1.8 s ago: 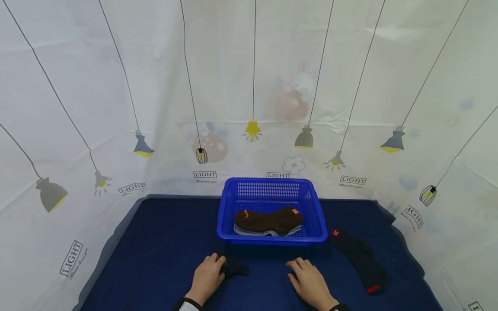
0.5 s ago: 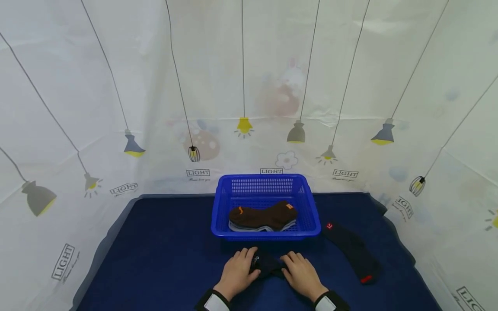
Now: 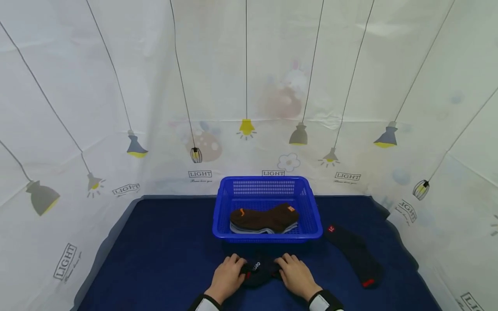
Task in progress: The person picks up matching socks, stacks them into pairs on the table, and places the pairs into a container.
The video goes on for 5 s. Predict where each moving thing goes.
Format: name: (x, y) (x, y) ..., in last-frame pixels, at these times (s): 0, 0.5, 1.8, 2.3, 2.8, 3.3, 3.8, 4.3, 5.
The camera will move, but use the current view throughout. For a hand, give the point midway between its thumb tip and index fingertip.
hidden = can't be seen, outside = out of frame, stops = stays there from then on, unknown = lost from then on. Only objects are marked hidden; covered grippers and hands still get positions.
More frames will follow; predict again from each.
black sock with red marks: (263, 270) (265, 270) (270, 269) (264, 271) (254, 274) (250, 274) (250, 272) (249, 272) (258, 270)
left hand: (247, 264) (246, 267) (243, 271) (236, 273) (224, 273) (226, 266) (229, 261) stops
right hand: (276, 262) (279, 261) (296, 264) (289, 264) (280, 260) (269, 257) (267, 260) (268, 262) (283, 258)

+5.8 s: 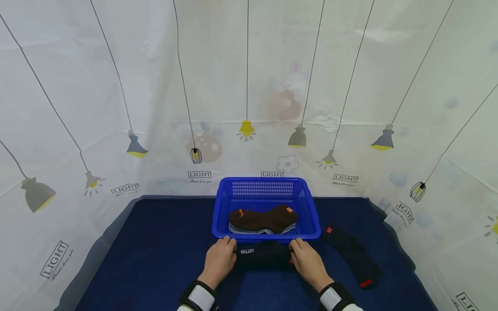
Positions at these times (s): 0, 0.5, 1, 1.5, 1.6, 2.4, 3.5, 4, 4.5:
black sock with red marks: (263, 256) (266, 265) (266, 279) (266, 287) (266, 287) (263, 288) (263, 282) stops
left hand: (235, 247) (237, 261) (237, 278) (234, 281) (233, 273) (232, 267) (235, 260) (236, 260) (239, 266)
right hand: (290, 247) (291, 259) (293, 274) (296, 279) (296, 274) (289, 267) (291, 262) (292, 261) (316, 256)

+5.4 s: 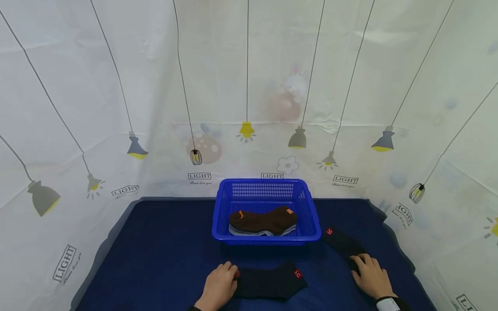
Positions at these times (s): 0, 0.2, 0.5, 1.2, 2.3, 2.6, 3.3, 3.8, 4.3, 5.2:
black sock with red marks: (352, 251) (352, 251) (353, 253) (349, 253) (335, 255) (329, 263) (327, 264) (326, 266) (325, 274) (300, 262)
right hand: (347, 260) (350, 262) (351, 263) (347, 264) (320, 263) (322, 256) (321, 252) (323, 255) (326, 257) (305, 244)

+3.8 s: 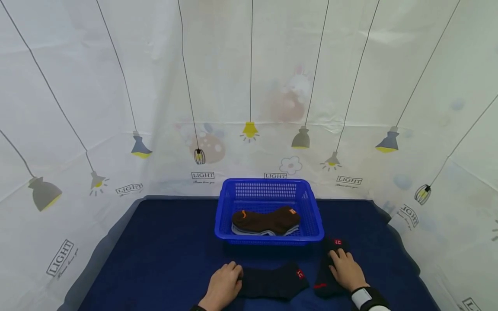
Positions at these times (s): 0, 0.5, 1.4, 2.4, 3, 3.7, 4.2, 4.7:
black sock with red marks: (329, 267) (329, 274) (303, 260) (265, 269) (265, 272) (269, 274) (267, 272) (253, 277)
left hand: (242, 275) (242, 275) (243, 274) (240, 275) (253, 272) (257, 271) (252, 268) (238, 272)
right hand: (326, 257) (330, 258) (308, 244) (271, 255) (275, 257) (280, 258) (279, 256) (266, 262)

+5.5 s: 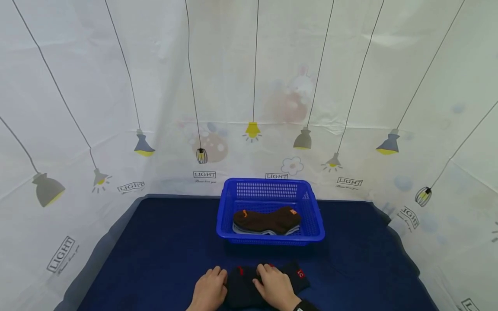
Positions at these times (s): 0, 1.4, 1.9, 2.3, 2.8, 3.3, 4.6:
black sock with red marks: (244, 290) (244, 292) (252, 281) (262, 278) (262, 284) (264, 284) (268, 277)
left hand: (226, 279) (222, 286) (228, 274) (238, 271) (240, 274) (232, 278) (232, 269)
right hand: (257, 273) (265, 274) (274, 266) (286, 264) (283, 274) (293, 271) (300, 265)

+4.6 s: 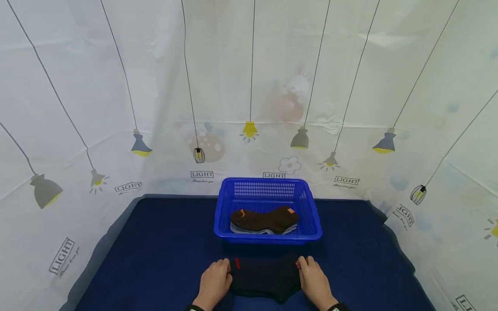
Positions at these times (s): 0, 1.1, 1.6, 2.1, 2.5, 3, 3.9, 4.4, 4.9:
black sock with red marks: (265, 290) (265, 290) (265, 290) (265, 290) (265, 290) (266, 284) (263, 285) (265, 277) (268, 268)
black sock with red marks: (265, 276) (266, 279) (266, 280) (265, 280) (265, 280) (265, 280) (266, 280) (267, 274) (268, 266)
left hand: (230, 268) (232, 268) (231, 270) (231, 271) (235, 270) (236, 272) (236, 270) (235, 266) (235, 259)
right hand: (297, 263) (298, 265) (299, 266) (298, 266) (294, 268) (293, 269) (293, 270) (295, 261) (300, 253)

